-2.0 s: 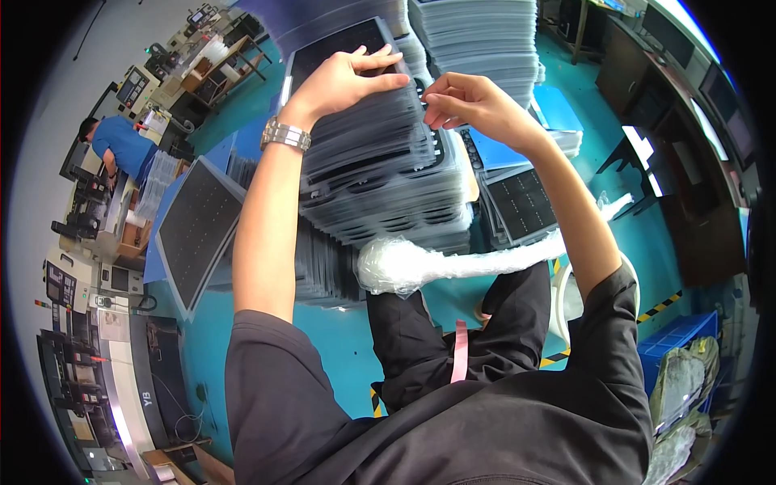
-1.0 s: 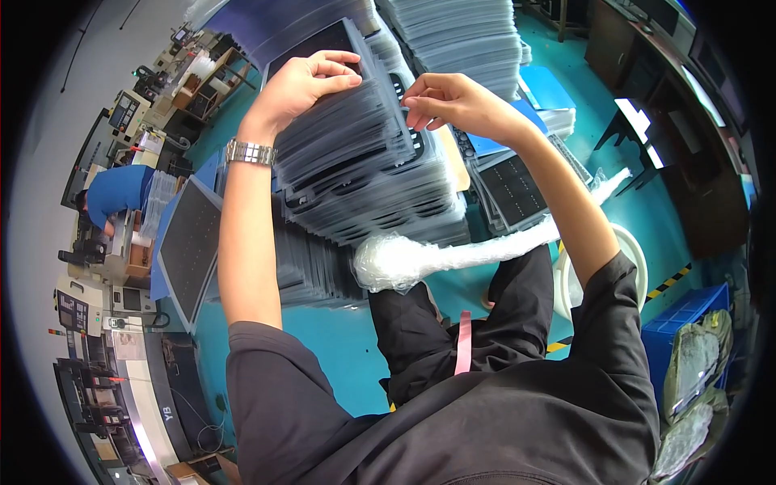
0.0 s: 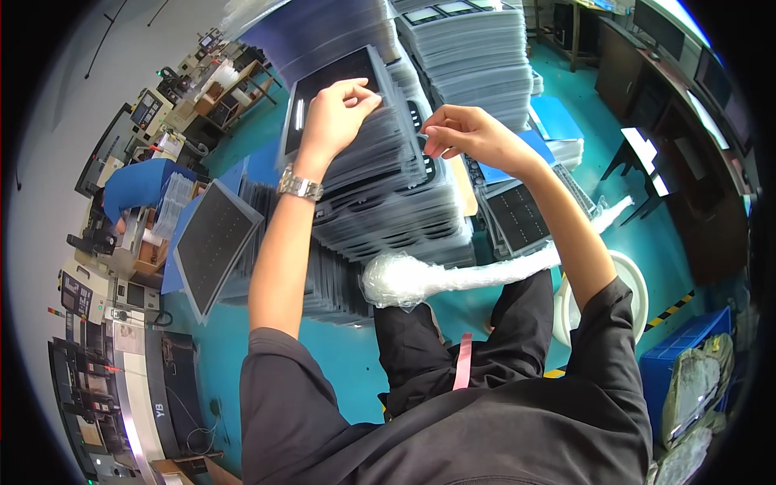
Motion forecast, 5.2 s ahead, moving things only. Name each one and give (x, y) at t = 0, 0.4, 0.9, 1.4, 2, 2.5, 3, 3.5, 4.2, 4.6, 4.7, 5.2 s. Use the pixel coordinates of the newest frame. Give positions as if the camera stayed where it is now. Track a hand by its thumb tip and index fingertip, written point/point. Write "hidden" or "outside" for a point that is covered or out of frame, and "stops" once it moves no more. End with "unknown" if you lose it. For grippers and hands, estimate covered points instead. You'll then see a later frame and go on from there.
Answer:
club-shaped bundle of plastic film: (420, 279) (420, 279) (420, 279) (420, 279) (420, 279) (420, 279) (402, 280) (402, 279) (409, 313) (425, 318) (421, 311) (422, 288)
black printed panel sheet: (327, 87) (329, 73) (224, 171) (353, 145) (212, 248) stops
clear protective film: hidden hidden (213, 161) (95, 275) (131, 333) (277, 276) (382, 275) (388, 276) (400, 307) hidden hidden hidden
left hand: (375, 96)/(372, 94) (347, 103)/(338, 107) (145, 169)/(157, 165) (47, 316)/(50, 311) (50, 339)/(87, 322) (160, 224)/(224, 242) (369, 310)/(354, 299) (385, 297)/(363, 283) (373, 301)/(381, 299) (409, 301)/(399, 284) (405, 294)/(391, 274) (382, 95)/(372, 68)
right hand: (426, 129)/(424, 134) (364, 89)/(337, 102) (358, 190)/(323, 161) (482, 204)/(453, 161) (242, 235)/(237, 197) (367, 286)/(366, 257) (416, 273)/(414, 269) (405, 295)/(405, 257) (404, 339)/(407, 286) (414, 296)/(409, 270) (422, 271)/(422, 254) (429, 268)/(432, 255)

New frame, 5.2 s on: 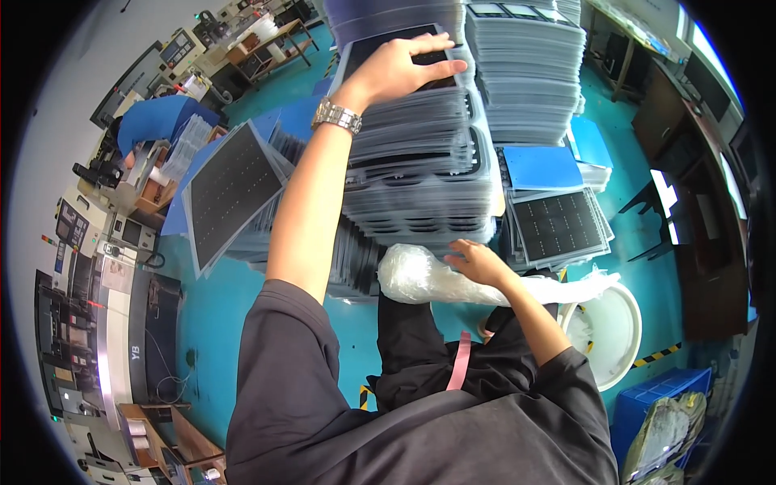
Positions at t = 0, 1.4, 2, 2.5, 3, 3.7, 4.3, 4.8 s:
black printed panel sheet: (382, 55) (382, 55) (382, 55) (382, 55) (403, 47) (335, 17) (244, 102) (232, 165)
clear protective film: hidden hidden hidden hidden hidden (352, 55) (156, 108) (65, 251)
left hand: (451, 73)/(444, 44) (455, 80)/(454, 66) (444, 83)/(442, 82) (439, 68)/(429, 63) (446, 71)/(436, 71) (325, 15)/(319, 28) (72, 77)/(67, 81) unknown
right hand: (446, 259)/(451, 246) (489, 149)/(488, 161) (482, 157)/(481, 165) (486, 156)/(485, 164) (477, 128)/(472, 136) (420, 90)/(402, 77) (366, 129)/(362, 122) (266, 142)/(277, 130)

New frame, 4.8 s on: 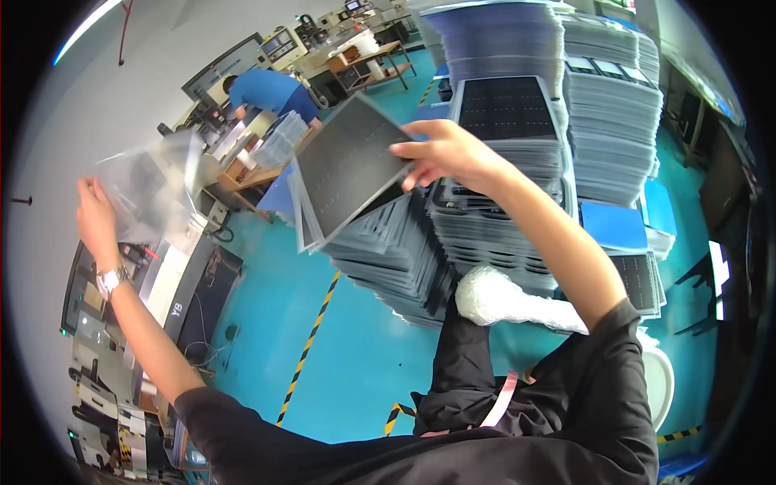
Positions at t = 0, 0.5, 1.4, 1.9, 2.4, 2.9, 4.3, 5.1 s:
club-shaped bundle of plastic film: (504, 301) (504, 301) (504, 301) (490, 299) (489, 301) (479, 321) (494, 314) (494, 314)
clear protective film: (152, 188) (223, 215) (470, 233) (474, 297) (473, 297) (474, 318) hidden hidden
left hand: (95, 182)/(92, 183) (237, 97)/(252, 94) (462, 206)/(477, 189) (448, 338)/(453, 330) (483, 328)/(459, 297) (472, 308)/(458, 295) (550, 143)/(555, 121) (545, 136)/(555, 123)
right hand: (399, 151)/(403, 145) (384, 164)/(392, 129) (519, 271)/(520, 256) (497, 325)/(510, 312) (495, 332)/(505, 280) (484, 346)/(500, 294) (534, 279)/(536, 261) (551, 247)/(545, 229)

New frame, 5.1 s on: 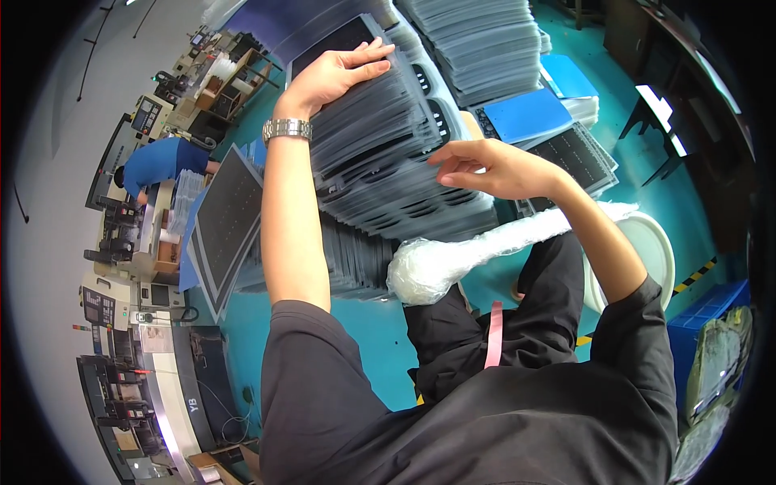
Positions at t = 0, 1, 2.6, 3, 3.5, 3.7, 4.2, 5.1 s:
black printed panel sheet: (325, 48) (325, 48) (338, 57) (329, 64) (261, 40) (230, 95) (231, 233) (236, 218)
clear protective film: hidden hidden (391, 72) (387, 81) (270, 105) (205, 131) (146, 301) (156, 406)
left hand: (385, 68)/(393, 49) (387, 67)/(375, 63) (369, 69)/(369, 75) (371, 78)/(365, 78) (319, 75)/(297, 59) (171, 137)/(187, 127) (58, 338)/(61, 319) (147, 420)/(181, 422)
right hand: (445, 181)/(433, 163) (460, 171)/(445, 158) (397, 81)/(389, 76) (406, 103)/(398, 83) (369, 82)/(351, 45) (344, 82)/(315, 64) (359, 161)/(339, 159) (257, 249)/(262, 213)

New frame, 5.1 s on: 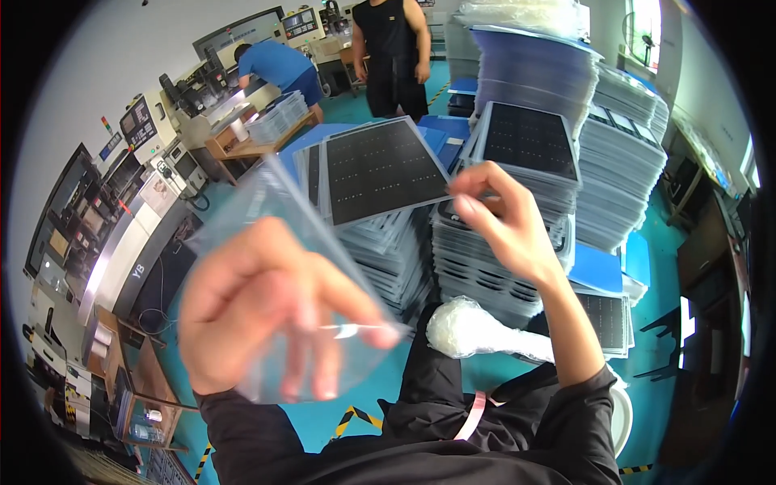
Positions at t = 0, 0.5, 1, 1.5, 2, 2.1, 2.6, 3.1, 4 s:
club-shaped bundle of plastic film: (478, 332) (478, 332) (464, 329) (461, 325) (456, 340) (467, 340) (478, 339) stops
clear protective film: (297, 261) (471, 290) (451, 324) (456, 321) hidden hidden hidden hidden hidden
left hand: (269, 266)/(302, 305) (433, 217)/(433, 225) (420, 358)/(421, 344) (448, 315)/(435, 300) (504, 272)/(505, 261) (551, 225)/(553, 219) (571, 176)/(570, 157) (573, 176)/(570, 154) (580, 176)/(578, 161)
right hand: (453, 217)/(462, 194) (499, 329)/(512, 308) (471, 357)/(484, 338) (458, 355)/(476, 304) (466, 355)/(470, 305) (476, 330)/(481, 301) (537, 296)/(530, 283) (590, 238)/(576, 228) (621, 210)/(608, 212)

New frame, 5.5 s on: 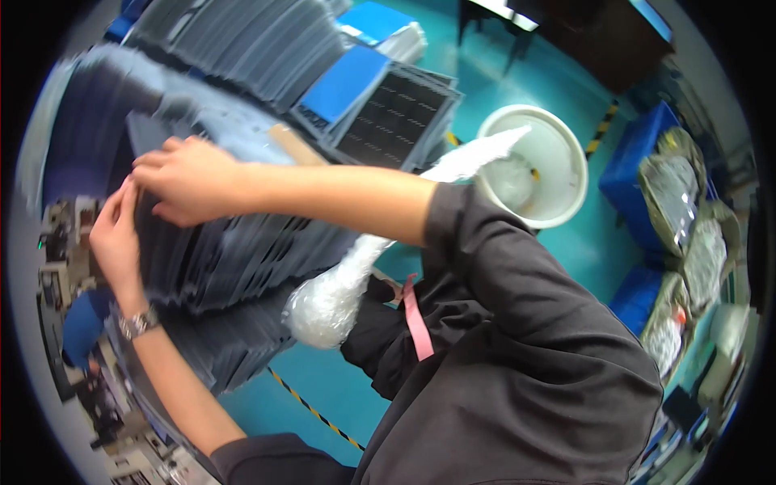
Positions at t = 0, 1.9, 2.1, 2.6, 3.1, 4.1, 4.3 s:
club-shaped bundle of plastic film: (337, 291) (337, 291) (337, 291) (337, 291) (337, 291) (323, 307) (329, 314)
black printed panel sheet: (148, 164) (161, 336) stops
clear protective film: hidden hidden (177, 479) (232, 278) (309, 324) (356, 291) (357, 295)
right hand: (163, 213)/(145, 183) (135, 383)/(100, 345) (115, 466)/(73, 390) (300, 277)/(277, 258) (347, 329)/(302, 304) (364, 268)/(344, 263) (377, 294)/(344, 256)

